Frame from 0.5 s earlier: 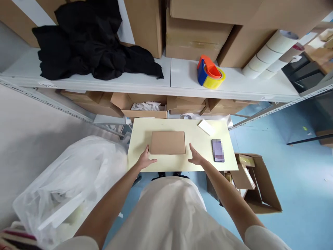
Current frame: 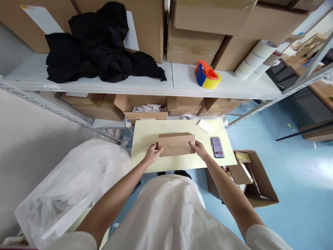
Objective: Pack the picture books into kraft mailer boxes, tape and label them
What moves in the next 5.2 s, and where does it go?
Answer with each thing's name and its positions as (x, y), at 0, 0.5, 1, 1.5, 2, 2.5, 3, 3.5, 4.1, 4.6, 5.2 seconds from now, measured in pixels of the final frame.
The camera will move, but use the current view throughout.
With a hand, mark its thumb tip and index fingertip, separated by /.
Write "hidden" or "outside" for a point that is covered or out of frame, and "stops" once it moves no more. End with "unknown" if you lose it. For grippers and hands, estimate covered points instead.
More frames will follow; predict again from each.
white adhesive label: hidden hidden hidden hidden hidden (204, 126) (206, 125) (208, 118) (206, 122) (198, 121) (201, 119)
left hand: (162, 148)/(161, 145) (165, 145)/(163, 142) (165, 143)/(159, 137) (190, 132)/(188, 128) (197, 128)/(194, 126) (195, 129)/(193, 127) (195, 129)/(193, 127) (206, 120)/(205, 121) (206, 118)/(207, 113) (201, 117)/(199, 119) (202, 113)/(200, 117)
right hand: (190, 143)/(189, 143) (190, 144)/(191, 141) (197, 139)/(196, 137) (204, 130)/(203, 126) (205, 134)/(203, 132) (207, 134)/(205, 132) (207, 131)/(207, 132) (210, 121)/(211, 117) (207, 121)/(205, 122) (207, 124)/(206, 119) (208, 119)/(204, 116)

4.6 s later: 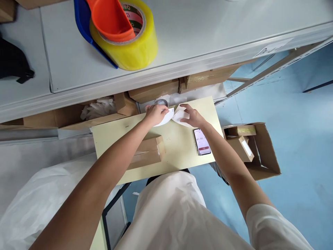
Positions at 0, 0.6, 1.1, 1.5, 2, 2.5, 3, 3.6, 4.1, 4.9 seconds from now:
white adhesive label: (165, 117) (156, 128) (112, 183) (86, 238) (81, 247) (82, 236) (55, 233) (68, 220) (101, 210) (157, 163)
left hand: (168, 111)/(167, 113) (153, 119)/(155, 122) (107, 203)/(114, 192) outside/(90, 236) outside/(83, 244) outside/(88, 235) outside/(88, 239) (85, 240)/(96, 234) (99, 231)/(106, 226) (67, 134)/(72, 136)
right hand: (182, 119)/(180, 108) (165, 127)/(166, 115) (119, 200)/(119, 182) (89, 247)/(82, 243) outside (89, 245)/(80, 243) outside (91, 243)/(87, 234) (113, 225)/(118, 220) (163, 172)/(169, 169)

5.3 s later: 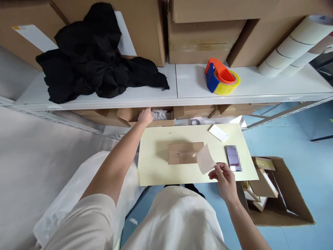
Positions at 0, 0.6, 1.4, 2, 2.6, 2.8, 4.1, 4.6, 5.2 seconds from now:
white adhesive label: (205, 159) (199, 160) (197, 168) (188, 157) (186, 152) stops
left hand: (153, 114)/(153, 109) (196, 168)/(195, 169) (184, 167)/(182, 168) (177, 158)/(172, 154) (177, 153)/(172, 150) (176, 153)/(170, 148) (180, 169)/(180, 154) (172, 159)/(165, 150) (170, 155)/(166, 150)
right hand: (215, 165)/(214, 166) (205, 164)/(202, 166) (214, 165)/(212, 166) (201, 154)/(200, 157) (198, 150)/(196, 151) (197, 149)/(198, 149) (190, 168)/(193, 154) (200, 163)/(206, 151) (204, 157)/(203, 153)

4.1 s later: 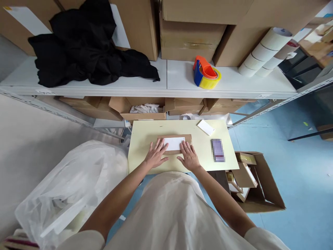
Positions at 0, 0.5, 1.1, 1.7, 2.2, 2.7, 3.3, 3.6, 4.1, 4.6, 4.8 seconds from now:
kraft mailer box: (174, 144) (174, 144) (172, 144) (201, 160) (251, 193) (242, 183) stops
white adhesive label: (174, 144) (176, 143) (171, 143) (193, 158) (246, 190) (247, 182) stops
left hand: (168, 158)/(168, 144) (161, 148)/(155, 141) (159, 145)/(156, 141) (212, 155)/(206, 147) (283, 184)/(278, 178) (241, 156)/(235, 144) (154, 171)/(154, 165) (94, 216)/(96, 206) outside outside outside
right hand: (177, 157)/(180, 144) (186, 152)/(193, 142) (190, 147)/(191, 144) (254, 178)/(247, 178) (322, 239)/(314, 233) (280, 181)/(279, 177) (176, 160)/(174, 156) (120, 188)/(117, 184) outside outside outside

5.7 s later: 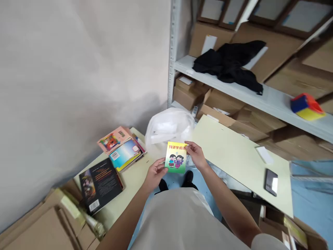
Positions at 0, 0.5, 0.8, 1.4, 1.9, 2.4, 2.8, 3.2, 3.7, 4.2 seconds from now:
yellow and green picture book: (176, 157) (228, 159) (247, 158) (250, 150) (252, 148) (249, 142) (253, 147) (258, 148) (251, 143) (243, 140)
left hand: (169, 169)/(168, 159) (224, 164)/(220, 162) (243, 163)/(239, 161) (245, 150)/(238, 149) (245, 145)/(243, 148) (243, 143)/(238, 145) (245, 146)/(240, 149) (251, 148)/(248, 152) (244, 139)/(241, 144) (236, 142)/(233, 143)
right hand: (186, 146)/(184, 144) (247, 150)/(240, 151) (268, 152)/(259, 152) (268, 148)/(264, 146) (264, 142)/(258, 140) (264, 137)/(259, 138) (272, 142)/(265, 142) (267, 143)/(263, 136) (263, 140)/(260, 140) (253, 147)/(249, 146)

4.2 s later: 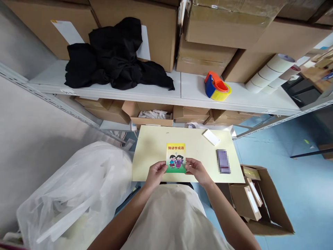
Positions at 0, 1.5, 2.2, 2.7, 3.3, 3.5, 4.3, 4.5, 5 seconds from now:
orange and blue tape dispenser with yellow roll: (217, 87) (217, 87) (217, 87) (213, 91) (222, 117) (212, 143) (204, 152) stops
yellow and green picture book: (176, 158) (146, 134) stops
left hand: (168, 166)/(169, 164) (139, 142)/(140, 138) (184, 125)/(185, 120) (219, 88)/(209, 86) (227, 127)/(219, 114) (215, 152)/(207, 140) (205, 160)/(200, 152) (204, 159)/(199, 151) (205, 161)/(201, 155)
right hand: (185, 165)/(184, 160) (150, 141)/(151, 137) (208, 123)/(208, 122) (225, 87)/(227, 89) (234, 128)/(239, 120) (222, 153)/(225, 144) (208, 160)/(212, 153) (207, 160)/(212, 153) (206, 162)/(213, 153)

